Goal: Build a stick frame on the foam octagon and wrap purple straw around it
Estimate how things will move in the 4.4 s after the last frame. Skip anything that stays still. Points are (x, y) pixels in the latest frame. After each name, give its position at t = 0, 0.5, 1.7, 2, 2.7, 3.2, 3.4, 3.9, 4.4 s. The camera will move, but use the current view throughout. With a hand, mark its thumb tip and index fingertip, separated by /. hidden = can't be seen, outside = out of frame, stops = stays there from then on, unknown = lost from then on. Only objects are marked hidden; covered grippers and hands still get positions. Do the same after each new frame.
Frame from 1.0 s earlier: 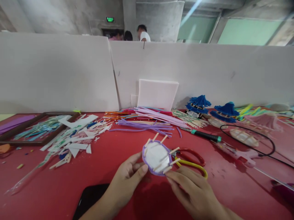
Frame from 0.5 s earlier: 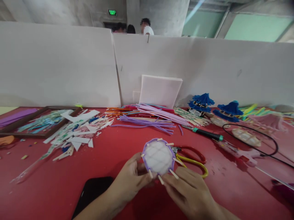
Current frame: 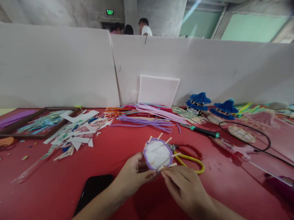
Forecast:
foam octagon with wooden sticks and purple straw rim: (158, 155) (156, 153) (156, 154) (150, 149) (146, 150) (149, 150) (148, 149) (149, 150) (146, 148)
left hand: (161, 172)/(157, 158) (160, 170)/(156, 160) (161, 173)/(160, 164) (154, 164)/(152, 157) (152, 166)/(150, 157) (154, 166)/(152, 155) (153, 162)/(150, 154) (153, 164)/(151, 157) (152, 162)/(151, 160)
right hand: (168, 173)/(160, 172) (167, 174)/(159, 172) (164, 172)/(156, 172) (162, 166)/(155, 164) (155, 168)/(149, 170) (159, 167)/(152, 168) (158, 166)/(151, 166) (157, 167)/(150, 168) (158, 164)/(152, 161)

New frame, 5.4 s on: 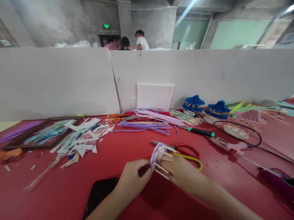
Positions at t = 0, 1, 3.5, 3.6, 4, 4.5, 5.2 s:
foam octagon with wooden sticks and purple straw rim: (159, 157) (159, 158) (143, 142) (145, 143) (150, 147) stops
pink hot glue gun: (231, 147) (231, 147) (189, 132) (187, 146) (178, 162) (171, 163) (170, 161)
left hand: (152, 167)/(156, 172) (155, 168)/(161, 168) (139, 150)/(137, 149) (139, 150)/(137, 148) (144, 154)/(144, 151) (145, 155)/(146, 149) (146, 156)/(148, 150)
right hand: (160, 166)/(154, 172) (157, 166)/(153, 165) (184, 142)/(181, 141) (181, 151)/(179, 152) (178, 163)/(174, 160) (176, 165)/(175, 166) (177, 165)/(180, 169)

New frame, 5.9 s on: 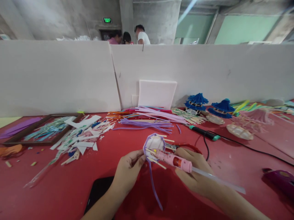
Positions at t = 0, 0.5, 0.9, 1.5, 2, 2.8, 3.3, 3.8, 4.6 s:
foam octagon with wooden sticks and purple straw rim: (154, 147) (154, 147) (155, 148) (155, 148) (155, 148) (155, 148) (154, 149) (148, 146) (143, 140)
pink hot glue gun: (175, 161) (175, 162) (175, 162) (177, 160) (178, 158) (178, 154) (178, 151) (180, 147) (212, 148)
left hand: (147, 155)/(150, 149) (148, 155)/(150, 150) (148, 155)/(150, 150) (148, 156)/(150, 151) (148, 155)/(150, 151) (149, 156)/(150, 151) (147, 156)/(149, 151) (143, 153)/(143, 150) (139, 148)/(137, 147)
right hand: (179, 164)/(182, 169) (178, 164)/(174, 163) (179, 164)/(183, 169) (180, 163)/(184, 166) (181, 161)/(182, 163) (183, 157)/(184, 161) (182, 155)/(183, 159) (183, 153)/(178, 153) (205, 142)/(197, 135)

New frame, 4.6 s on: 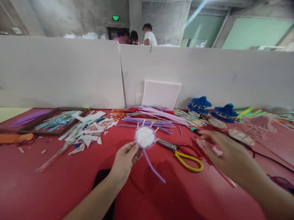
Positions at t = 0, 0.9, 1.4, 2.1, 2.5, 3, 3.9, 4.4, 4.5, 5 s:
foam octagon with wooden sticks and purple straw rim: (145, 137) (148, 141) (150, 143) (149, 143) (151, 145) (151, 144) (152, 147) (153, 146) (153, 146) (151, 145)
left hand: (141, 145)/(139, 143) (145, 148)/(145, 147) (145, 150)/(146, 147) (146, 149)/(146, 144) (148, 153)/(149, 146) (147, 151)/(149, 145) (148, 153)/(150, 147) (147, 153)/(148, 143) (148, 153)/(148, 144) (146, 150)/(145, 143)
right hand: (204, 143)/(198, 137) (159, 147)/(158, 152) (158, 152)/(155, 155) (151, 146)/(148, 146) (152, 148)/(151, 153) (151, 146)/(147, 149) (153, 149)/(149, 154) (152, 147)/(146, 151) stops

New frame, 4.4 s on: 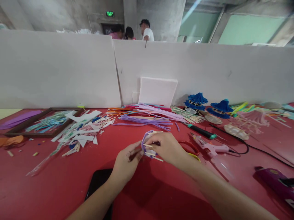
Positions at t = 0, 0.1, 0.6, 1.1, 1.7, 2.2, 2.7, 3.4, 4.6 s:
foam octagon with wooden sticks and purple straw rim: (150, 144) (150, 144) (148, 143) (149, 143) (148, 145) (147, 144) (147, 144) (146, 145) (145, 148)
left hand: (144, 151)/(145, 141) (145, 152)/(145, 142) (143, 149)/(142, 142) (144, 150)/(144, 142) (145, 150)/(145, 146) (143, 149)/(144, 145) (144, 150)/(145, 144) (142, 149)/(142, 147) (129, 144)/(130, 142)

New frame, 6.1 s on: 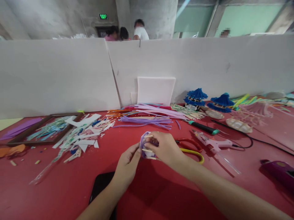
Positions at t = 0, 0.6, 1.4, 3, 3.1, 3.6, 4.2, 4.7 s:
foam octagon with wooden sticks and purple straw rim: (148, 145) (150, 147) (149, 149) (148, 148) (148, 147) (151, 153) stops
left hand: (143, 148)/(146, 142) (146, 149)/(151, 145) (145, 152)/(146, 145) (143, 149)/(147, 147) (144, 149)/(147, 147) (146, 154)/(151, 151) (131, 144)/(131, 141) (130, 142)/(127, 141)
right hand: (147, 144)/(146, 143) (148, 145)/(145, 146) (146, 146)/(146, 147) (149, 147)/(148, 149) stops

